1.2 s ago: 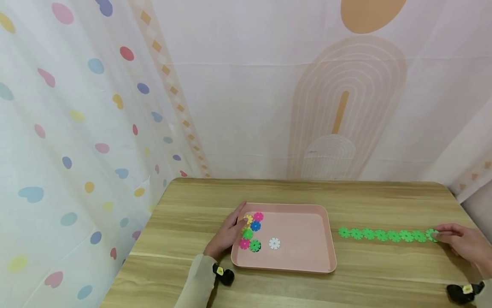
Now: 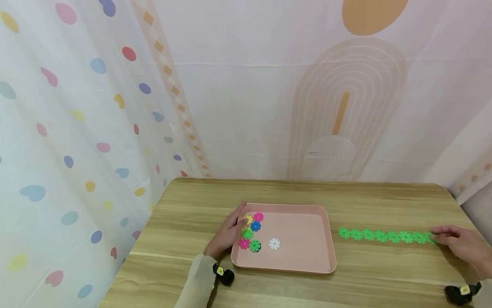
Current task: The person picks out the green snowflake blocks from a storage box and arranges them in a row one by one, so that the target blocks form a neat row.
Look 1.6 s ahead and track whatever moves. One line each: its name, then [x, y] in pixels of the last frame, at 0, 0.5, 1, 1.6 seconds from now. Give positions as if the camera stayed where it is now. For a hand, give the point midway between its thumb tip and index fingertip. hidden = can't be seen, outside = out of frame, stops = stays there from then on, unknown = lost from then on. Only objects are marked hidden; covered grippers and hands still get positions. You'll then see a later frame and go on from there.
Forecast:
right hand: [419, 231] [407, 217] [356, 205] [305, 210]

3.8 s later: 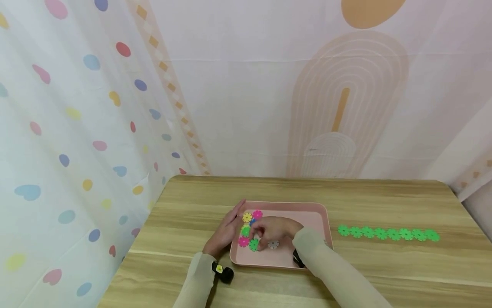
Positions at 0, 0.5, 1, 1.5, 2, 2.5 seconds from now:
green snowflake block: [254, 245] [255, 242] [255, 241] [256, 240] [260, 236] [270, 223]
right hand: [243, 243] [244, 240] [247, 237] [248, 237] [248, 232] [258, 219]

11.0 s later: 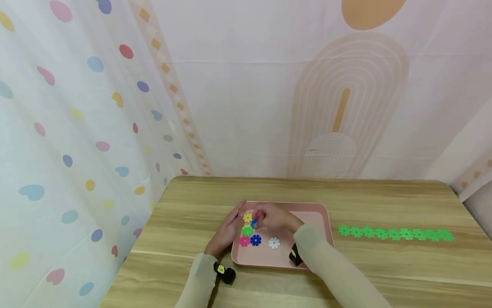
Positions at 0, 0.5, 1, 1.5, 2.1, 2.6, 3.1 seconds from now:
green snowflake block: [248, 231] [248, 231] [249, 232] [251, 234] [252, 237] [253, 236] [259, 231]

